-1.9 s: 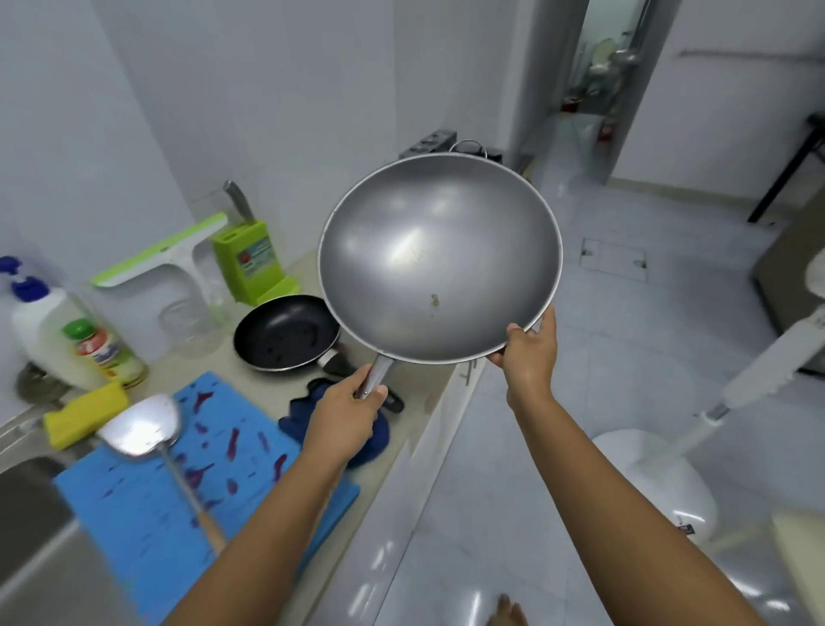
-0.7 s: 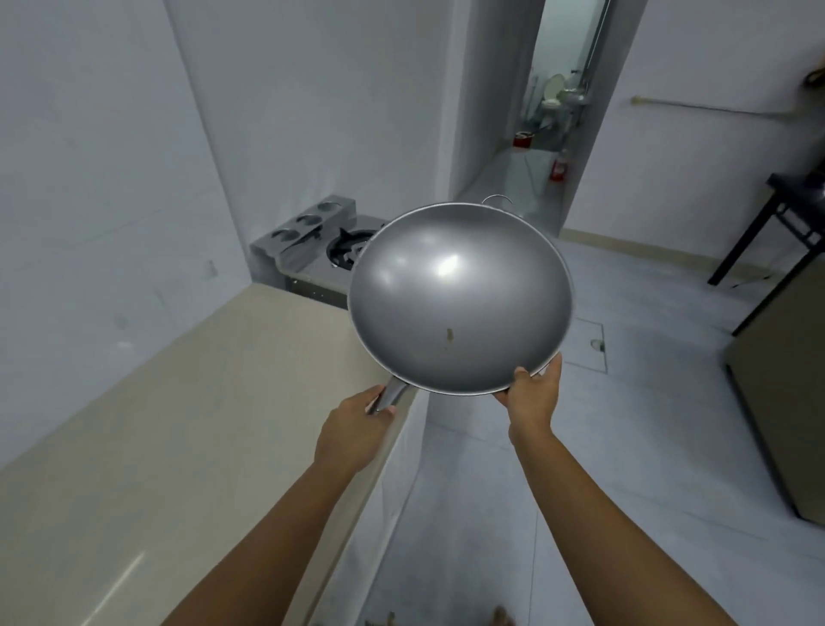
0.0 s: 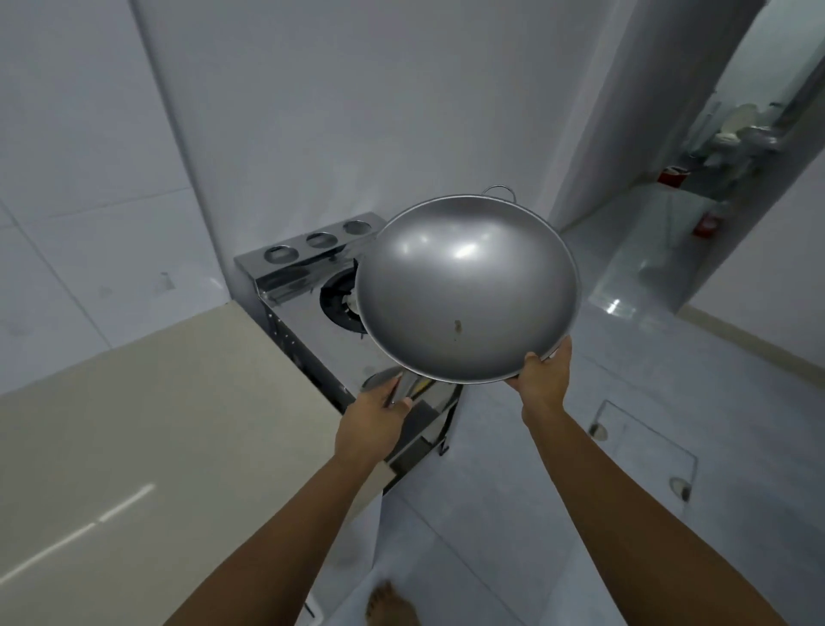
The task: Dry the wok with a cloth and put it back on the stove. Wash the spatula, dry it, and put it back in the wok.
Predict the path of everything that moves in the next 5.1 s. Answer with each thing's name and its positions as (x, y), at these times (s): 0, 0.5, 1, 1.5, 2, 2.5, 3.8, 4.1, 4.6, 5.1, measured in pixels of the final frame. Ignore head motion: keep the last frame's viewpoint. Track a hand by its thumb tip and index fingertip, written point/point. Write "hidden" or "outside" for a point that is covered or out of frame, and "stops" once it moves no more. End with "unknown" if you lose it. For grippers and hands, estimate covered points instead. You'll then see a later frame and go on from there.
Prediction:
steel wok with wooden handle: (467, 289) (418, 235) (400, 235) (398, 245) (402, 243) (409, 244) (348, 289) hidden hidden hidden
left hand: (406, 397)/(402, 381) (403, 327)/(397, 321) (418, 315)/(412, 314) (437, 319)/(423, 312) (444, 313)/(435, 315) (452, 306)/(434, 314) outside outside unknown
right hand: (528, 361)/(563, 334) (468, 282)/(487, 259) (440, 263)/(441, 242) (436, 269)/(430, 250) (437, 270)/(435, 248) (438, 263)/(435, 246) outside outside unknown

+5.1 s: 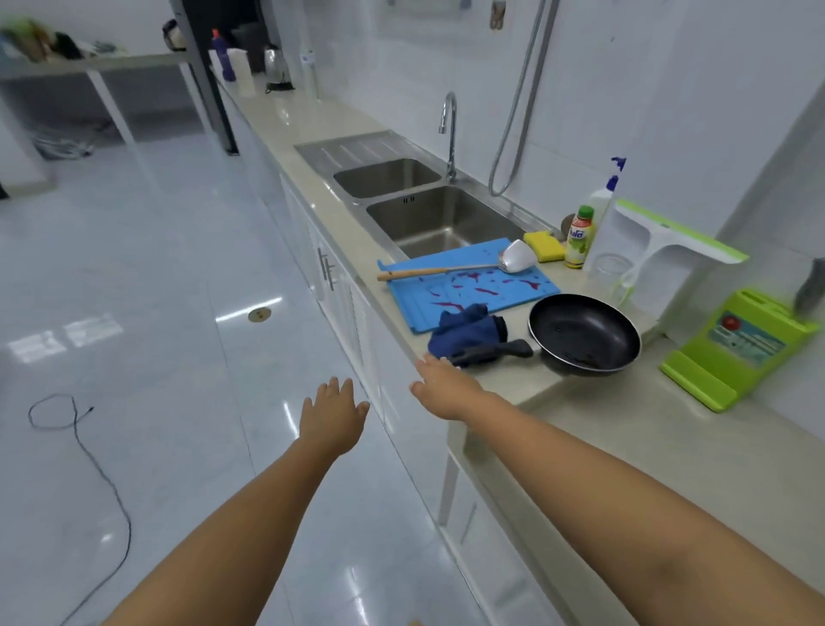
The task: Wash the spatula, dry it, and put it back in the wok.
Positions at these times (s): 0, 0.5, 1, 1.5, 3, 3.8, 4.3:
metal spatula with wooden handle: (462, 268) (462, 268) (463, 279) (426, 225) (391, 185) stops
left hand: (362, 399)/(343, 375) (387, 281)/(383, 274) (431, 276)/(426, 277) (398, 210)/(399, 215) (381, 174)/(376, 178) stops
right hand: (416, 379)/(420, 358) (475, 263)/(492, 257) (526, 262)/(542, 261) (478, 232)/(495, 234) (430, 161)/(451, 149) (426, 169)/(446, 151) (434, 166)/(454, 151)

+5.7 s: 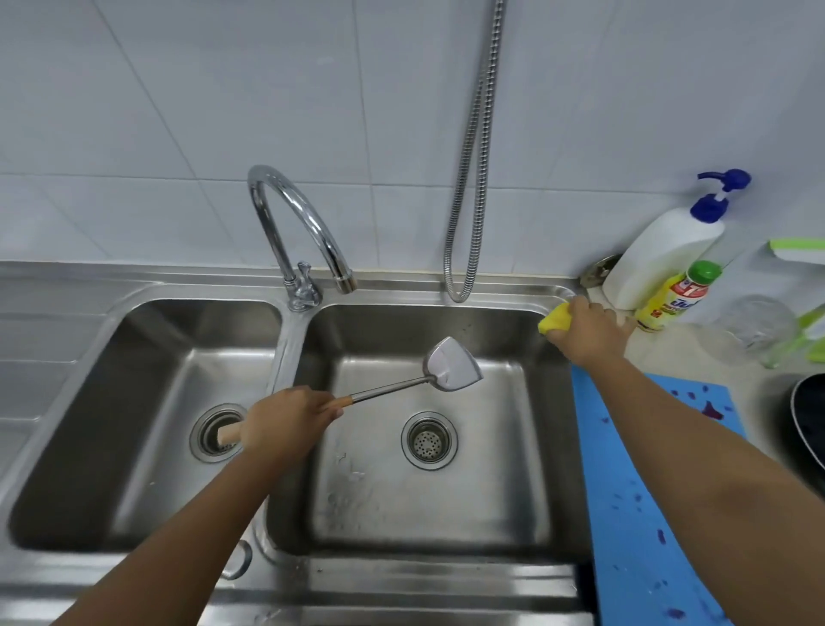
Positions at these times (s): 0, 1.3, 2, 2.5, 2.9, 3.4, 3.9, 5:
metal spatula with wooden handle: (365, 395) (276, 453) (285, 462) (284, 464) (283, 466) (280, 465) (282, 466) (286, 475)
yellow sponge: (558, 319) (376, 391) (367, 426) (369, 447) (371, 442) (299, 441) (317, 434) (380, 415)
left hand: (343, 399)/(333, 405) (253, 457)/(247, 450) (263, 465)/(257, 457) (257, 468)/(257, 458) (253, 475)/(255, 464) (260, 474)/(254, 467) (259, 476)/(257, 464) (243, 497)/(253, 476)
right hand: (549, 331)/(574, 309) (380, 398)/(384, 393) (380, 442)/(376, 429) (382, 470)/(381, 452) (380, 451)/(383, 439) (317, 445)/(313, 426) (335, 439)/(330, 425) (389, 424)/(391, 416)

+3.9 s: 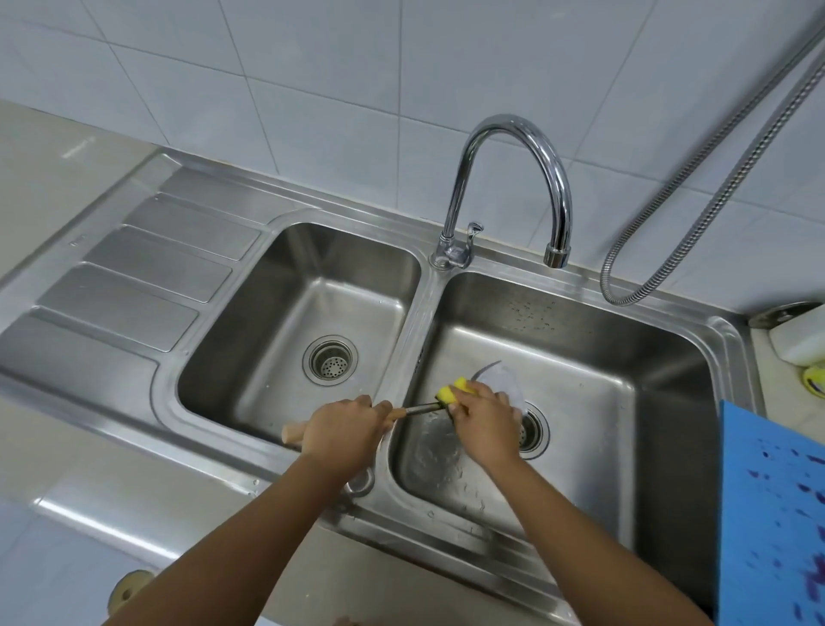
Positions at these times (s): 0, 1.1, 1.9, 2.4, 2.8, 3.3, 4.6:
metal spatula with wooden handle: (411, 410) (414, 421) (412, 420) (412, 421) (410, 420) (415, 421) (375, 407)
yellow sponge: (455, 392) (507, 392) (507, 410) (492, 391) (486, 377) (507, 419) (436, 375)
left hand: (392, 414)/(387, 401) (375, 428)/(383, 411) (382, 431)/(387, 411) (388, 426)/(389, 407) (385, 428)/(389, 406) (377, 436)/(386, 410) (346, 406)/(332, 416)
right hand: (453, 401)/(447, 386) (499, 402)/(499, 394) (502, 421)/(502, 414) (492, 404)/(486, 396) (486, 389)/(482, 382) (504, 437)/(503, 422) (421, 400)/(426, 372)

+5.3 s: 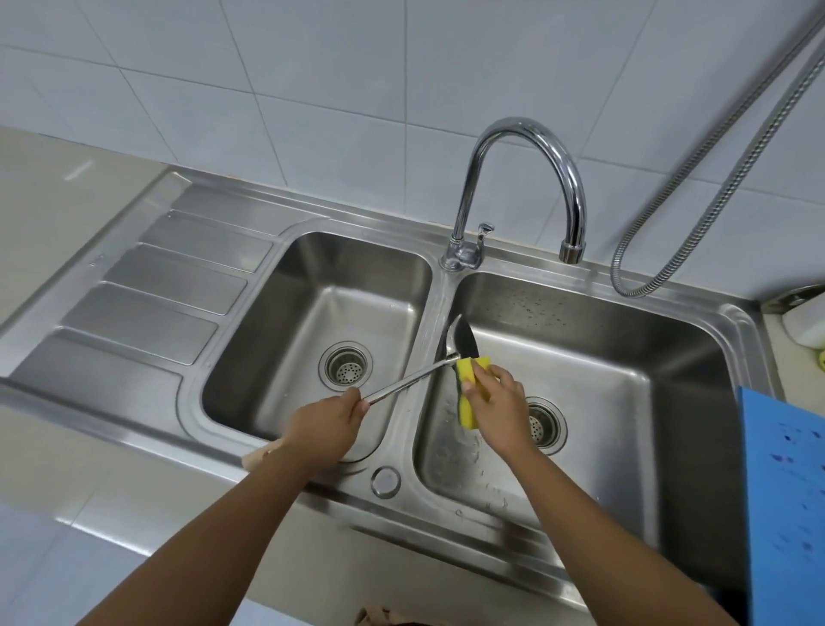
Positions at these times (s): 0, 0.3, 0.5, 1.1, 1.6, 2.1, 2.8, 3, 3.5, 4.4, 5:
metal spatula with wooden handle: (382, 395) (384, 408) (378, 410) (372, 409) stops
yellow sponge: (470, 383) (465, 353) (472, 359) (464, 351) (474, 362) (481, 384) (476, 381) (460, 359) (462, 362) (461, 359) (469, 396)
left hand: (365, 398)/(351, 406) (364, 410)/(350, 421) (360, 410)/(344, 421) (357, 416)/(339, 421) (354, 414)/(337, 419) (356, 413)/(338, 426) (356, 416)/(338, 425) (356, 416)/(338, 424) (356, 415)/(339, 422) (357, 416)/(338, 424) (353, 417)/(335, 428)
right hand: (470, 381)/(474, 362) (467, 360)/(464, 344) (475, 363)/(477, 348) (461, 358)/(462, 344) (470, 368)/(474, 355) (472, 393)/(477, 372) (474, 388)/(471, 375) (457, 342)/(455, 344) (456, 379)/(450, 361) (463, 358)/(463, 346) (465, 402)/(466, 382)

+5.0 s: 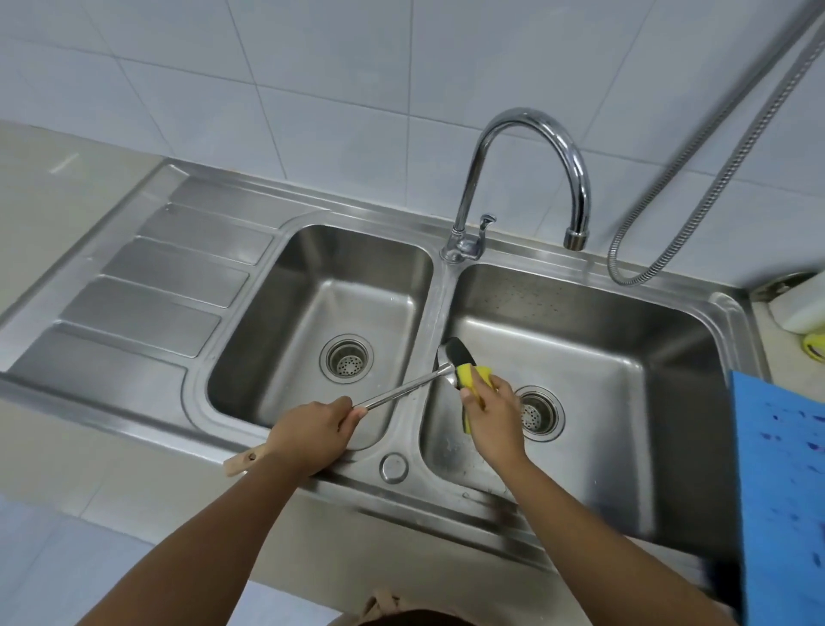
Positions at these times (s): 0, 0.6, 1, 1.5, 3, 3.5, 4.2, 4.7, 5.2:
metal spatula with wooden handle: (378, 401) (479, 376) (486, 373) (523, 365) (496, 357) (421, 377) (434, 364) (448, 376) (478, 359)
yellow sponge: (472, 383) (574, 339) (590, 343) (627, 348) (788, 351) stops
chrome faucet lever: (485, 227) (485, 227) (485, 227) (485, 227) (485, 227) (485, 227) (477, 247) stops
left hand: (360, 405)/(342, 417) (464, 376)/(437, 382) (473, 374)/(446, 384) (510, 367)/(482, 386) (485, 359)/(460, 380) (412, 380)/(388, 407) (418, 367)/(397, 395) (433, 378)/(407, 398) (464, 359)/(437, 379)
right hand: (468, 390)/(468, 370) (572, 353)/(570, 331) (596, 341)/(587, 331) (621, 363)/(626, 336) (652, 348)/(672, 324) (484, 267)/(506, 229) (467, 280)/(479, 237) (585, 369)/(574, 360) (583, 348)/(573, 353)

